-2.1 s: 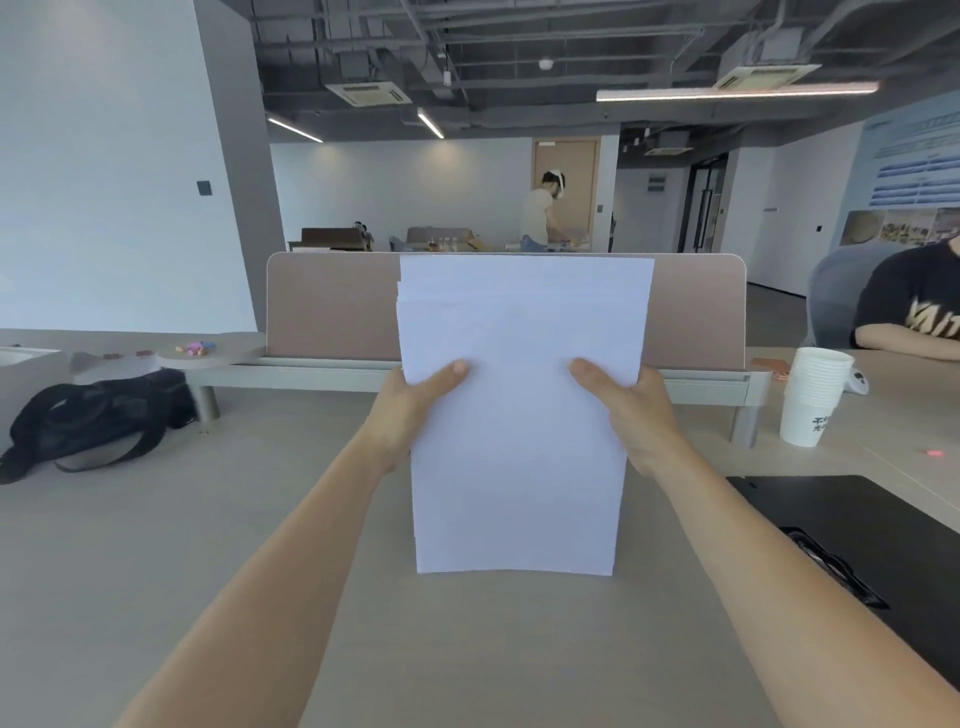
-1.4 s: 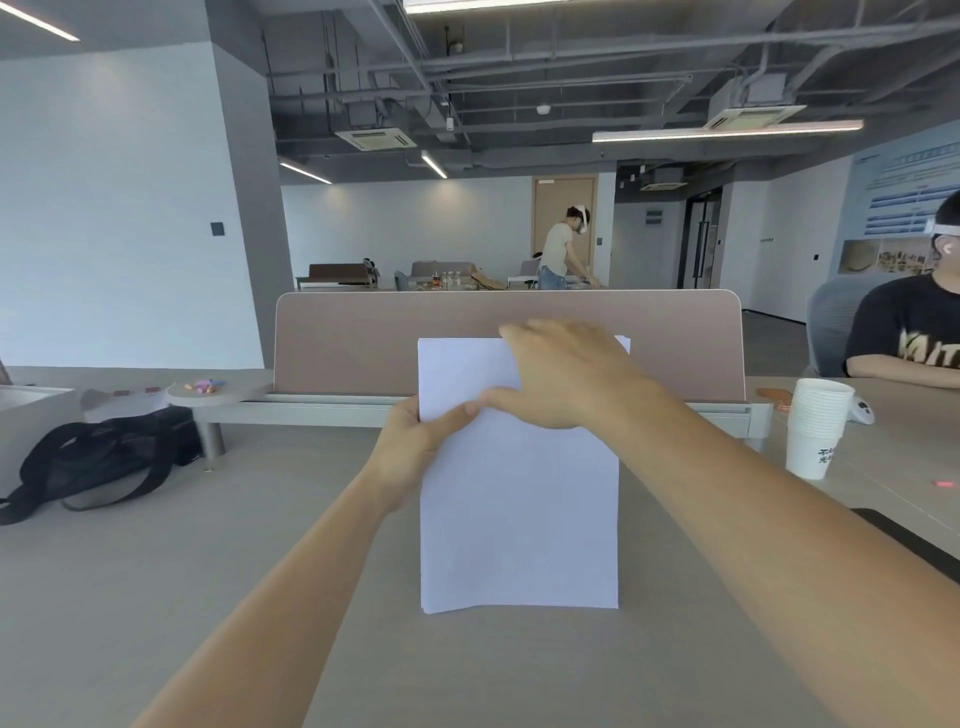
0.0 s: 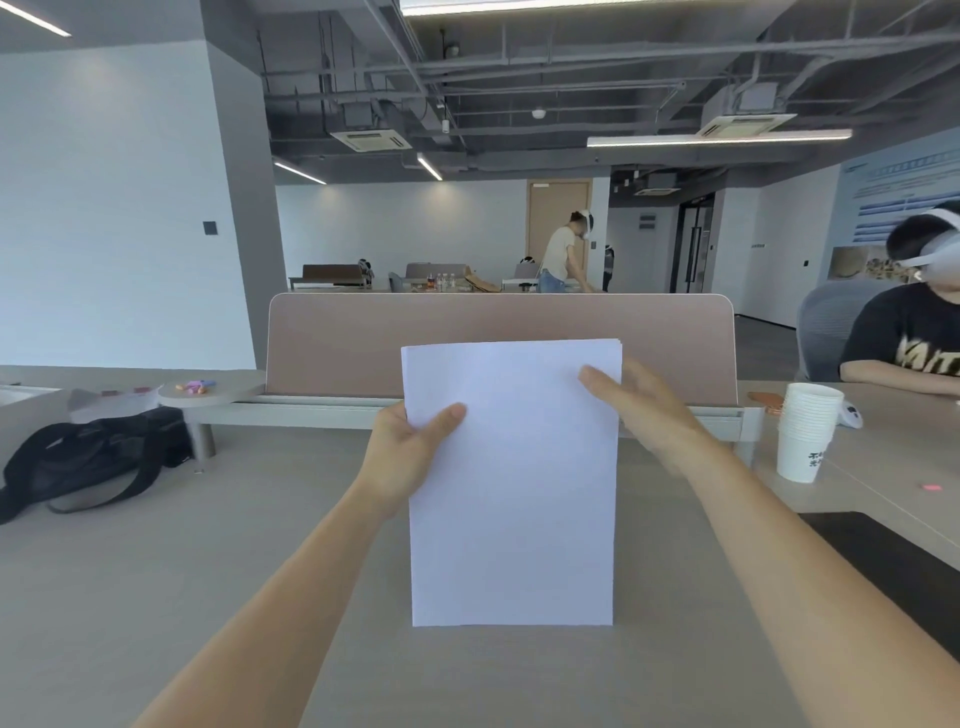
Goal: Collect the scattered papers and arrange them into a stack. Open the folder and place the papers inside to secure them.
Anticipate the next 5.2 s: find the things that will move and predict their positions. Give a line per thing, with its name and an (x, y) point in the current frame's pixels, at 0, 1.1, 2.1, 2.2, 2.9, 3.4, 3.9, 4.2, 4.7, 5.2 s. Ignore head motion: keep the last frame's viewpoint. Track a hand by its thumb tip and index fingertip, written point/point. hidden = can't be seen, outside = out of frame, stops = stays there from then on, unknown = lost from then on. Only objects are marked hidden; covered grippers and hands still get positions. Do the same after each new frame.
stack of white paper: (513, 483) (518, 456) (587, 525) (620, 558) (661, 601) stops
black clip folder: (893, 573) (893, 573) (893, 573) (893, 573) (893, 573) outside outside (833, 527) (422, 524) (440, 554)
left hand: (460, 405)/(464, 408) (476, 506)/(480, 519) (553, 551)/(556, 548) (579, 579)/(583, 572) (590, 543)/(563, 595) (669, 562)/(642, 578) (763, 568)/(749, 591) (560, 455)/(625, 483) (345, 486)/(377, 482) (478, 536)/(498, 444)
right hand: (577, 371)/(589, 361) (561, 512)/(559, 515) (642, 556)/(631, 546) (672, 578)/(663, 569) (804, 598)/(842, 621) (867, 633)/(837, 621) (880, 571)/(867, 534) (868, 576)/(801, 537) (546, 529)/(520, 510) (491, 416)/(464, 425)

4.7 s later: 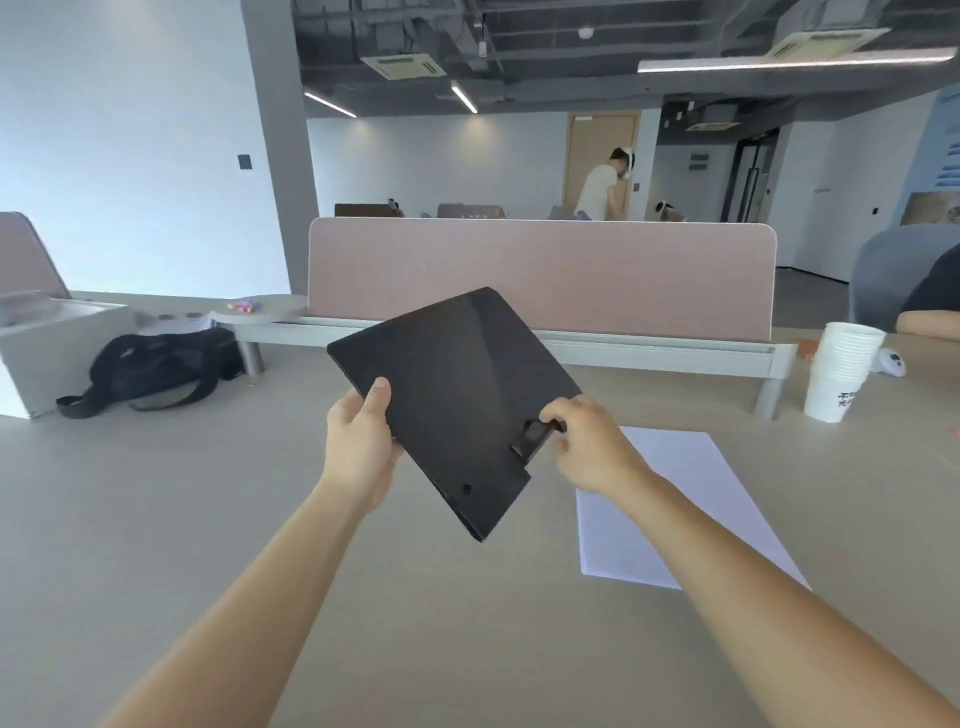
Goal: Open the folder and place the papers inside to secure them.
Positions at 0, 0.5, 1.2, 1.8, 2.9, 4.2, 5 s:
black clip folder: (454, 402) (475, 417) (476, 415) (482, 415) (470, 454) (455, 468) (453, 464)
left hand: (384, 383)/(412, 383) (503, 426)/(524, 341) (476, 373)/(466, 346) (480, 358)/(493, 352) (296, 464)/(295, 446) (443, 451)/(425, 455) (561, 496)/(535, 467)
right hand: (565, 438)/(541, 422) (519, 326)/(493, 339) (495, 328)/(516, 333) (459, 396)/(485, 321) (648, 469)/(630, 448) (679, 489)/(700, 475) (704, 476)/(723, 486)

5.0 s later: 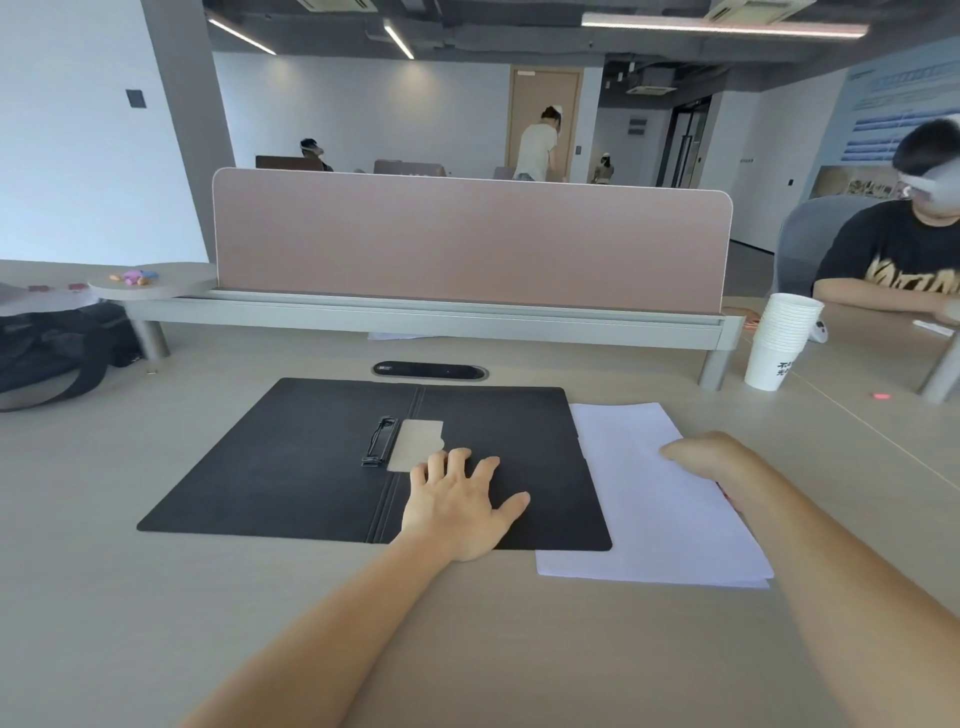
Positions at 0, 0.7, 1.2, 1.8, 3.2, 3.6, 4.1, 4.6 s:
stack of white paper: (648, 486) (647, 487) (687, 497) (815, 512) (639, 480) (644, 490) (639, 487) (656, 451)
black clip folder: (402, 459) (402, 459) (414, 464) (426, 491) (495, 512) (500, 521) stops
left hand: (521, 489)/(492, 456) (520, 492)/(491, 455) (508, 516)/(493, 474) (581, 582)/(557, 519) (504, 475)/(481, 454) (539, 463)/(537, 481) (547, 460)/(536, 486) (529, 442)/(522, 469)
right hand: (663, 456)/(680, 464) (678, 465)/(680, 478) (717, 476)/(715, 471) (857, 514)/(849, 522) (696, 471)/(690, 472) (703, 478)/(693, 478) (700, 479)/(686, 480) (719, 462)/(710, 464)

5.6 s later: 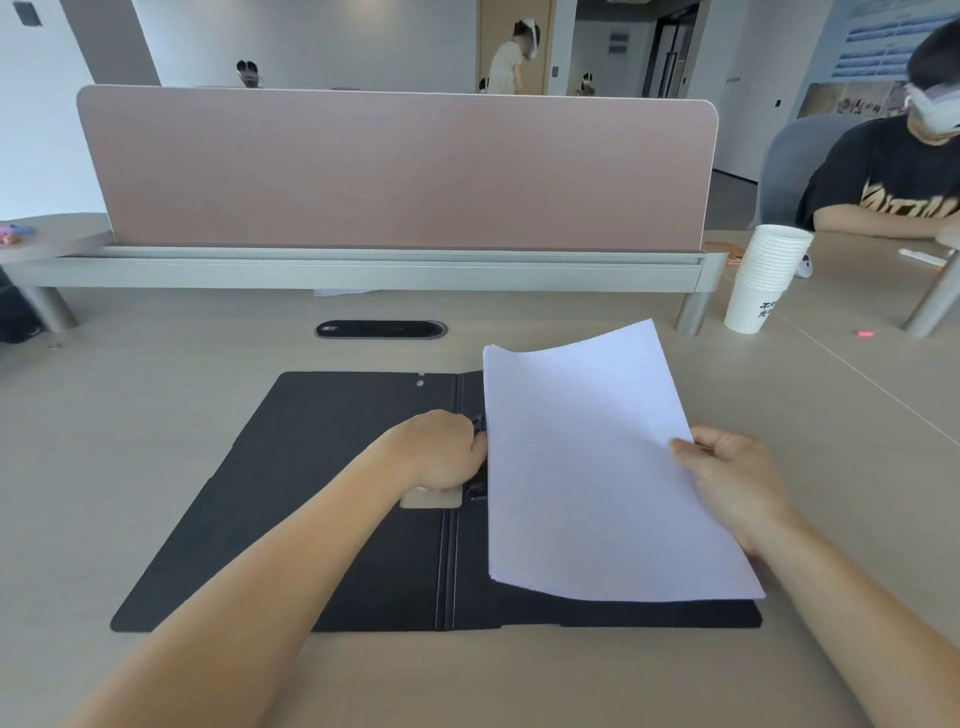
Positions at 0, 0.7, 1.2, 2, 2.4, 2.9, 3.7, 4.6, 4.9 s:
stack of white paper: (597, 468) (587, 486) (581, 487) (582, 486) (580, 485) (583, 492) (584, 506) stops
black clip folder: (453, 495) (451, 498) (451, 498) (451, 498) (451, 498) (451, 498) (442, 473) (443, 456) (476, 497)
left hand: (484, 426)/(448, 470) (466, 425)/(444, 476) (468, 426)/(448, 474) (466, 428)/(448, 475) (482, 425)/(457, 468) (501, 440)/(459, 478) (377, 423)/(333, 413) (249, 301)/(235, 313) (508, 253)/(484, 300)
right hand: (671, 443)/(654, 451) (669, 446)/(676, 466) (665, 447)/(678, 465) (657, 451)/(649, 452) (659, 452)/(649, 452) (683, 444)/(667, 447) (575, 467)/(575, 445) (475, 511)/(488, 460) (611, 358)/(548, 389)

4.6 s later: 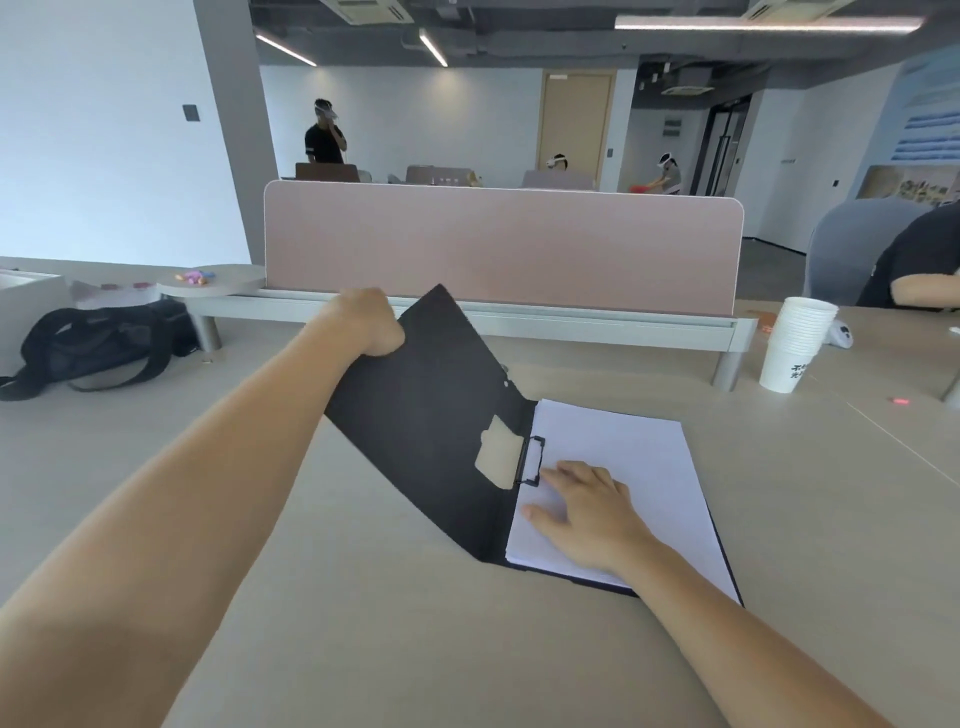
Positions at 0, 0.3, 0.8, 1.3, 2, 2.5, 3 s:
stack of white paper: (615, 492) (615, 492) (615, 492) (615, 492) (541, 459) (585, 475) (654, 413)
black clip folder: (507, 458) (536, 475) (630, 493) (608, 499) (611, 485) (656, 504) (717, 456)
left hand: (381, 331)/(372, 338) (569, 306)/(548, 339) (632, 496)/(612, 458) (571, 445)/(552, 431) (539, 433)/(538, 439) (593, 455)/(578, 478) (707, 456)/(694, 437)
right hand: (529, 504)/(540, 471) (642, 388)/(592, 412) (696, 455)/(700, 489) (654, 453)/(684, 470) (679, 458)/(691, 467) (747, 464)/(758, 479) (761, 441)/(777, 435)

